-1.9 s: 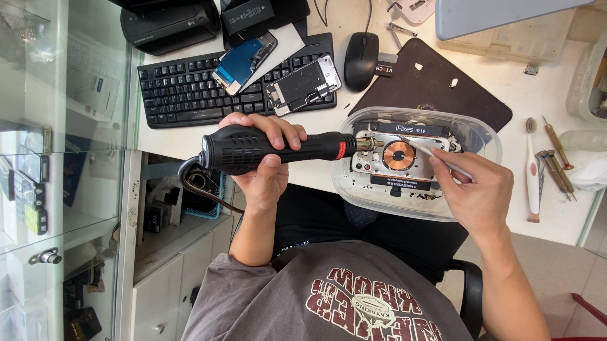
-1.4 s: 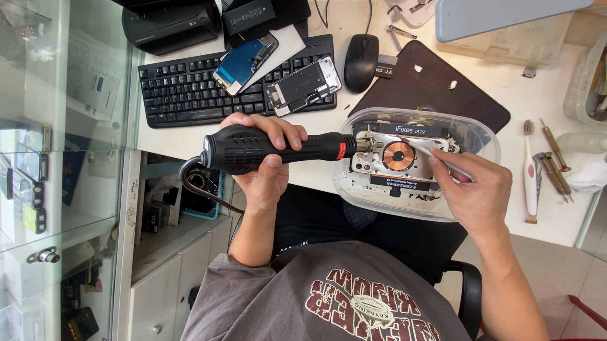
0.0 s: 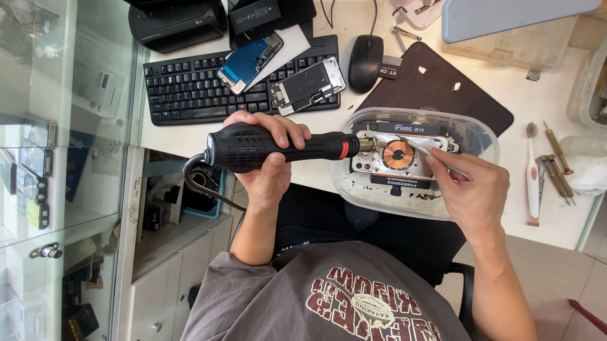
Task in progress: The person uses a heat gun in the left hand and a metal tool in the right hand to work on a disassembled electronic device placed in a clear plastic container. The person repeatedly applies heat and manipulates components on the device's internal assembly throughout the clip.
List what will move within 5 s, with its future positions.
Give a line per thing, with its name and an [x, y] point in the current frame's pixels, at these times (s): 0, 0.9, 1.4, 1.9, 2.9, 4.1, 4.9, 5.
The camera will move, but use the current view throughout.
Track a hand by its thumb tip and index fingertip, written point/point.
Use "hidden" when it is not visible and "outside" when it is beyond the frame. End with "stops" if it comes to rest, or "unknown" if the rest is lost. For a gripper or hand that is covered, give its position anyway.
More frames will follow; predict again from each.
slim metal scraper tool: [436, 158] [434, 158] [429, 160] stops
right hand: [433, 158]/[434, 147] [431, 156]/[434, 145] [428, 161]/[428, 148] [426, 165]/[425, 153] [434, 166]/[435, 162] [430, 164]/[429, 155] stops

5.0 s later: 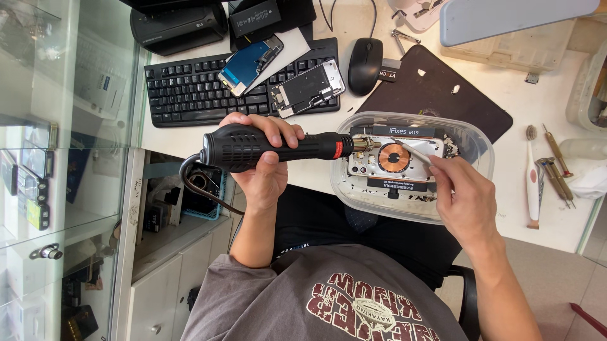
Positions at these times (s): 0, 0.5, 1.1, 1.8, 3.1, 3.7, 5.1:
slim metal scraper tool: [428, 161] [426, 162] [429, 161] [432, 161] [433, 149] [429, 148] [453, 189]
left hand: [272, 155]/[246, 119] [271, 155]/[245, 119] [271, 154]/[246, 119] [272, 154]/[246, 118] [268, 153]/[242, 118] [265, 152]/[239, 117] [258, 154]/[231, 118]
right hand: [435, 167]/[432, 156] [431, 168]/[429, 158] [435, 167]/[433, 158] [435, 164]/[434, 153] [430, 152]/[430, 142] [424, 153]/[423, 144] [457, 189]/[464, 181]

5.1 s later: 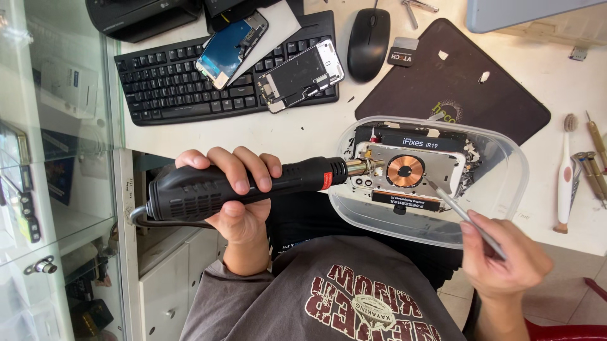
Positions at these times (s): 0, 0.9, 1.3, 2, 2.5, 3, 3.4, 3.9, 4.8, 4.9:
black heat gun: [258, 184] [265, 170] [265, 172] [265, 179] stops
slim metal scraper tool: [463, 216] [450, 177] [450, 181] [450, 178] [446, 177] [442, 177] [440, 177] stops
left hand: [236, 208]/[204, 162] [238, 194]/[213, 157] [244, 198]/[216, 158] [250, 200]/[218, 157] [249, 200]/[217, 156] [247, 200]/[216, 157] [247, 201]/[215, 157] [248, 200]/[219, 156] stops
right hand: [467, 216]/[476, 209] [449, 176]/[457, 166] [448, 181]/[454, 172] [445, 178]/[447, 166] [442, 176]/[445, 166] [439, 177]/[441, 166] [438, 180]/[439, 167] [435, 177]/[437, 166] [438, 187]/[442, 182] [440, 183]/[442, 177]

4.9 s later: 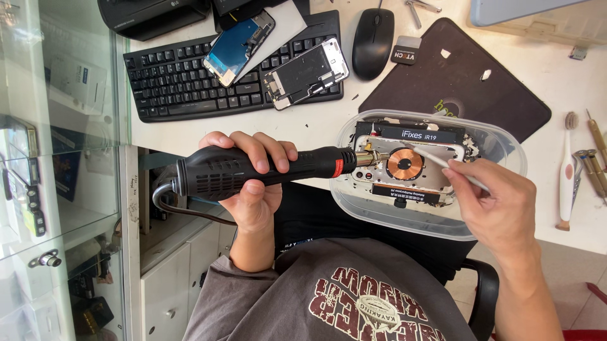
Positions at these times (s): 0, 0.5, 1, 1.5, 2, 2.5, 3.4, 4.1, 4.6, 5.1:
slim metal scraper tool: [448, 167] [441, 173] [439, 176] [436, 177] [437, 180] [437, 179] [438, 181] [438, 180] [439, 180] [436, 172]
left hand: [258, 183]/[231, 144] [259, 184]/[232, 143] [255, 184]/[228, 143] [253, 184]/[226, 143] [245, 177]/[222, 140] [246, 174]/[220, 135] [244, 174]/[221, 139] stops
right hand: [450, 171]/[452, 164] [439, 176]/[443, 171] [440, 181]/[444, 174] [438, 183]/[440, 173] [439, 186]/[448, 184] [439, 185]/[447, 182] [440, 186]/[446, 181] [441, 184]/[446, 180] [440, 183]/[444, 180] [438, 178]/[441, 173]

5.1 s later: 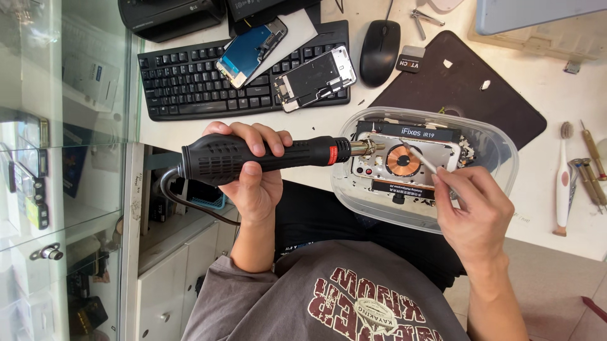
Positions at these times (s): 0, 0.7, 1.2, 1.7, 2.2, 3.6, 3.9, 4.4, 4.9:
slim metal scraper tool: [435, 170] [432, 169] [433, 167] [432, 164] [436, 166] [428, 168] [429, 168] [429, 165] [431, 159]
left hand: [253, 165]/[230, 131] [256, 167]/[230, 131] [256, 167]/[231, 132] [251, 166]/[226, 133] [250, 166]/[224, 132] [245, 166]/[221, 132] stops
right hand: [437, 176]/[440, 171] [437, 180]/[434, 167] [440, 176]/[433, 163] [445, 175]/[432, 159] [442, 171]/[438, 159] [432, 175]/[430, 163] [432, 175]/[431, 162] [437, 173]/[429, 160] [437, 167]/[431, 156]

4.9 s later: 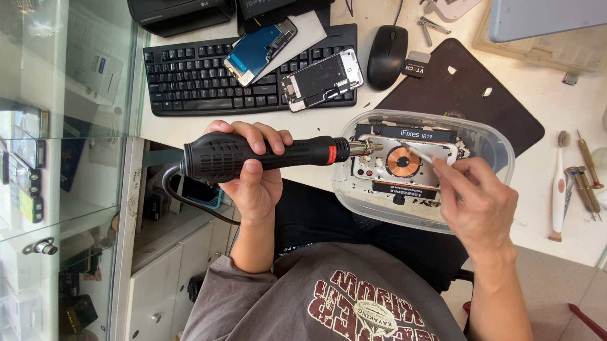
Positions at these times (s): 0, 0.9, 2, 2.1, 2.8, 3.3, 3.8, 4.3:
black heat gun: [273, 153] [272, 154] [273, 153] [274, 153] [273, 153] [270, 153] [262, 152] [256, 153]
slim metal scraper tool: [435, 163] [439, 157] [432, 159] [432, 160] [437, 156] [436, 156] [440, 150] [438, 148]
left hand: [254, 163]/[229, 128] [252, 163]/[226, 129] [254, 162]/[229, 129] [255, 163]/[228, 128] [255, 162]/[229, 128] [252, 161]/[226, 128] [241, 162]/[215, 129] [238, 162]/[211, 131]
right hand: [441, 172]/[435, 160] [441, 162]/[435, 152] [440, 171]/[424, 149] [440, 172]/[422, 148] [441, 163]/[437, 153] [444, 163]/[436, 151] [446, 156]/[431, 141] [443, 155]/[426, 140]

